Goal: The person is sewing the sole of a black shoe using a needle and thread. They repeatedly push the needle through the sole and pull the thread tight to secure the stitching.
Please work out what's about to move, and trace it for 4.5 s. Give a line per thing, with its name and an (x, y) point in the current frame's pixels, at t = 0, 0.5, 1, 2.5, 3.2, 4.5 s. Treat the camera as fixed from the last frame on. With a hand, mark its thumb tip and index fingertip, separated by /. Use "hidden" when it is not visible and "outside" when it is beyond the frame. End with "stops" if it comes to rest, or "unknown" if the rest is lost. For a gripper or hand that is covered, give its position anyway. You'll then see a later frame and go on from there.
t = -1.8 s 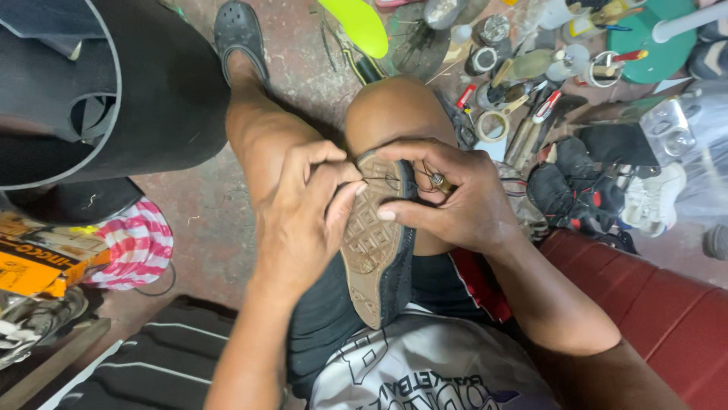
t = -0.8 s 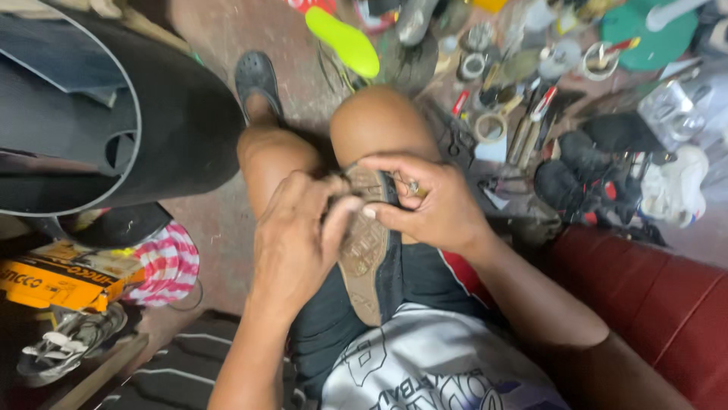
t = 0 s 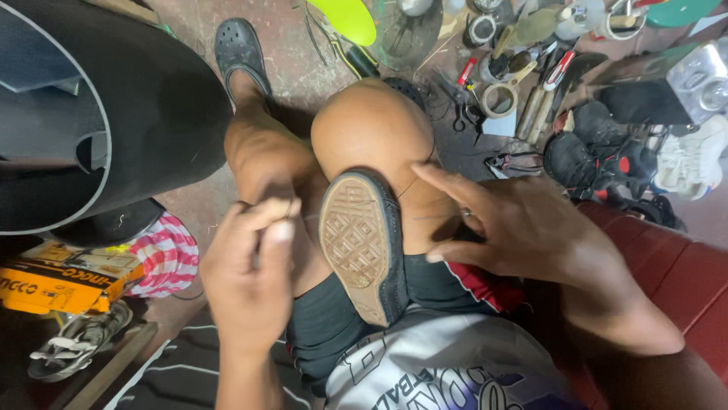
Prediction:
black shoe with tan sole: (364, 241) (368, 238) (374, 236) (370, 246) (375, 250) (395, 227)
sewing awl with wooden handle: (466, 213) (394, 188) (463, 160) hidden (401, 249) (433, 206)
black thread: (313, 216) (313, 197) (405, 184) (433, 143) stops
left hand: (297, 222)/(287, 211) (291, 196)/(268, 227) (359, 213)/(332, 199) (391, 264)/(342, 174) (408, 281)/(356, 191) (423, 236)/(378, 172)
right hand: (431, 258)/(421, 166) (367, 236)/(356, 170) (429, 175)/(440, 186) (484, 194)/(455, 173) (455, 265)/(416, 242) (448, 204)/(440, 202)

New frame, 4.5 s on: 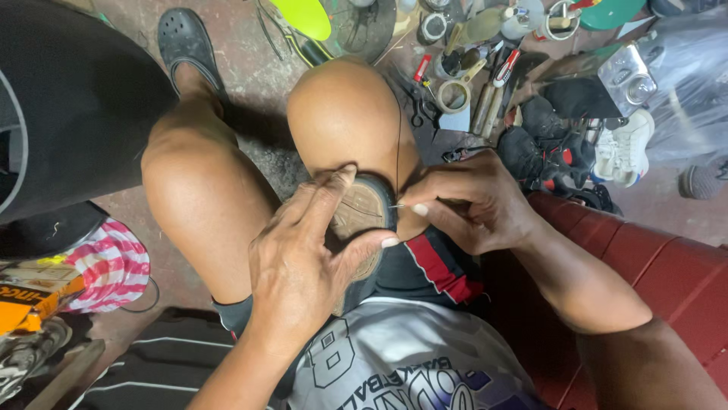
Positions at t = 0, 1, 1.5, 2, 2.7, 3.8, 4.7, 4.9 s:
black shoe with tan sole: (364, 228) (347, 242) (364, 242) (368, 232) (370, 224) (330, 180) (378, 203) (387, 203)
sewing awl with wooden handle: (403, 205) (406, 200) (391, 203) (396, 196) (467, 167) (493, 192) (423, 217) (410, 221)
black thread: (399, 137) (281, 241) (368, 216) (367, 201) (416, 191) (414, 211) (403, 215) (412, 229)
left hand: (392, 237)/(344, 172) (164, 268)/(183, 270) (346, 211)/(351, 201) (358, 217)/(344, 187) (400, 236)/(352, 179) (383, 229)/(390, 140) (416, 233)/(368, 93) (430, 230)/(377, 111)
right hand: (418, 202)/(409, 201) (421, 198)/(410, 199) (414, 202)/(403, 195) (414, 209)/(417, 201) (445, 177)/(496, 181) (456, 211)/(463, 211) (532, 151)/(525, 116) (433, 205)/(421, 176)

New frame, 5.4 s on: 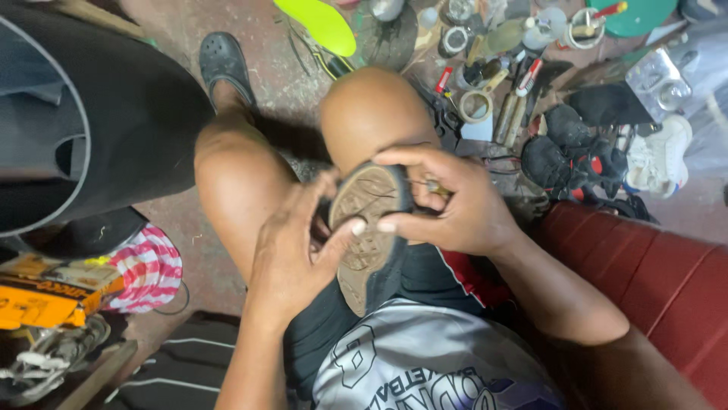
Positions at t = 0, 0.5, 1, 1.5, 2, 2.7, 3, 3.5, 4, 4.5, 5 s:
black shoe with tan sole: (369, 233) (367, 235) (375, 231) (376, 232) (378, 226) (375, 216) (372, 216) (396, 215) (381, 216) (384, 212) (394, 208)
sewing awl with wooden handle: (433, 187) (448, 180) (448, 182) (444, 180) (438, 179) (420, 180) (428, 183) (426, 181) (423, 179) (424, 175) (417, 177)
black thread: (381, 191) (362, 215) (377, 196) (386, 192) (382, 188) (287, 183) (314, 190) (357, 201) (308, 188) (356, 185) (349, 184)
left hand: (357, 226)/(332, 178) (318, 221)/(313, 219) (350, 209)/(336, 201) (363, 205)/(356, 194) (351, 213)/(340, 209) (184, 190)/(162, 234) (143, 215)/(178, 220) (334, 214)/(297, 221) (180, 171)/(143, 138) (304, 205)/(304, 213) (372, 200)/(341, 176)
right hand: (389, 227)/(383, 162) (403, 219)/(395, 157) (399, 221)/(398, 156) (395, 219)/(392, 153) (391, 218)/(383, 154) (383, 212)/(371, 157) (390, 232)/(392, 131) (377, 242)/(376, 149) (385, 233)/(376, 156) (376, 222)/(374, 147) (373, 220)/(372, 145)

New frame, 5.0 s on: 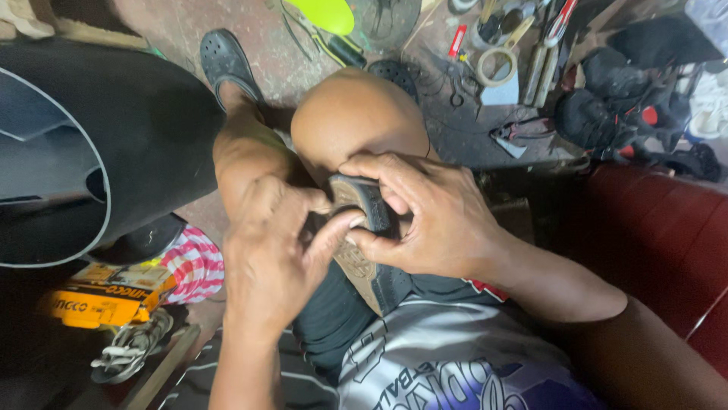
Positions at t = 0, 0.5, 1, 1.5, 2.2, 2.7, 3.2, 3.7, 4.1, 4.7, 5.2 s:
black shoe with tan sole: (366, 239) (363, 231) (368, 235) (364, 247) (329, 249) (337, 244) (349, 233) (364, 226) (366, 223) (362, 233) (386, 230)
sewing awl with wooden handle: (400, 190) (393, 191) (426, 150) (438, 169) (377, 251) (364, 251) (382, 233) (404, 219) (407, 219) (419, 223) (440, 218)
black thread: (329, 209) (325, 207) (331, 211) (354, 207) (389, 160) (389, 160) (389, 160) (389, 160) (389, 160) (387, 212) (377, 207)
left hand: (356, 219)/(319, 201) (364, 214)/(297, 215) (372, 215)/(302, 215) (285, 239)/(215, 184) (360, 282)/(298, 191) (376, 274)/(309, 194) (387, 265)/(326, 188) (391, 250)/(344, 187) (393, 250)/(346, 182) (302, 232)/(292, 227) (348, 221)/(354, 200)
right hand: (360, 239)/(348, 165) (363, 241)/(356, 172) (419, 159)/(423, 184) (431, 149)/(432, 176) (414, 254)/(390, 236) (404, 258)/(371, 240) (419, 249)/(389, 233) (436, 221)/(413, 213) (426, 215)/(413, 212) (431, 219)/(432, 217) (455, 223)/(454, 218)

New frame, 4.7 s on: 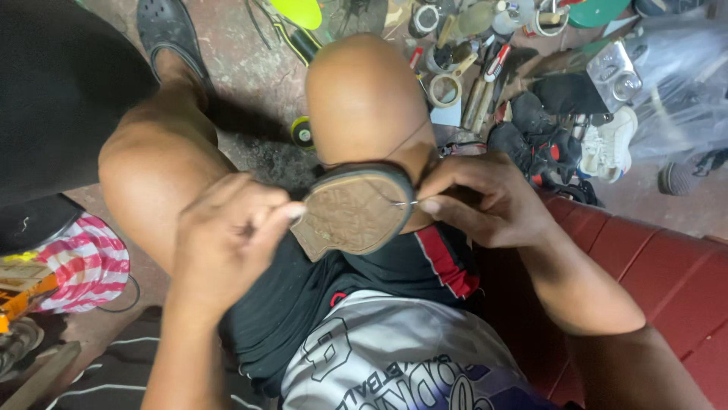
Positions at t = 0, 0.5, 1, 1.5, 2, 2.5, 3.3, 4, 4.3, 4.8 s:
black shoe with tan sole: (355, 211) (370, 216) (358, 209) (364, 205) (356, 209) (368, 205) (356, 204) (368, 196) (357, 201) (346, 206)
sewing awl with wooden handle: (414, 203) (426, 204) (419, 202) (421, 195) (414, 199) (412, 197) (439, 199) (438, 188) (434, 194) (414, 197)
black thread: (381, 191) (383, 178) (371, 190) (376, 190) (365, 193) (377, 193) (358, 191) (377, 190) (374, 198) (344, 209)
left hand: (291, 206)/(280, 200) (355, 188)/(364, 167) (299, 200)/(298, 186) (336, 190)/(335, 174) (314, 194)/(308, 185) (328, 198)/(334, 188) (320, 222)/(315, 208) (346, 207)/(355, 184) (348, 225)/(336, 208) (306, 218)/(316, 215)
right hand: (426, 199)/(427, 198) (441, 210)/(439, 205) (435, 206)/(433, 202) (434, 199)/(433, 197) (428, 203)/(426, 200) (426, 202)/(421, 202) (420, 200)/(410, 195) (417, 196)/(414, 195) (414, 201)/(409, 197) (399, 206)/(390, 199)

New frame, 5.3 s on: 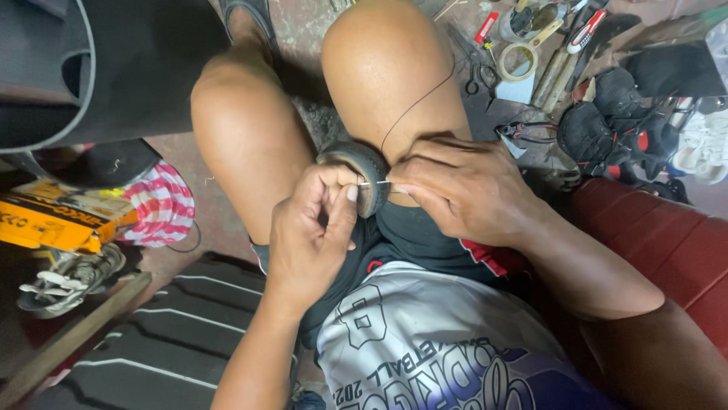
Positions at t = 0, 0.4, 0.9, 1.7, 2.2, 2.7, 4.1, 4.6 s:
black shoe with tan sole: (357, 178) (358, 178) (349, 180) (341, 159) (340, 178) stops
sewing awl with wooden handle: (384, 182) (382, 182) (396, 177) (391, 198) (387, 210) (377, 192) hidden (408, 219)
black thread: (362, 184) (363, 184) (377, 128) (400, 184) (357, 212) (324, 191) (395, 238) (383, 228)
left hand: (355, 191)/(355, 186) (353, 188)/(349, 191) (356, 188)/(346, 185) (386, 196)/(381, 183) (328, 209)/(327, 178) (296, 193)/(289, 143) (385, 242)/(342, 139) (387, 230)/(334, 130)
right hand: (406, 188)/(398, 178) (406, 185)/(405, 181) (378, 192)/(432, 178) (408, 193)/(452, 178) (387, 216)/(397, 201) (380, 203)/(388, 184) (657, 37)/(663, 7) (426, 211)/(410, 178)

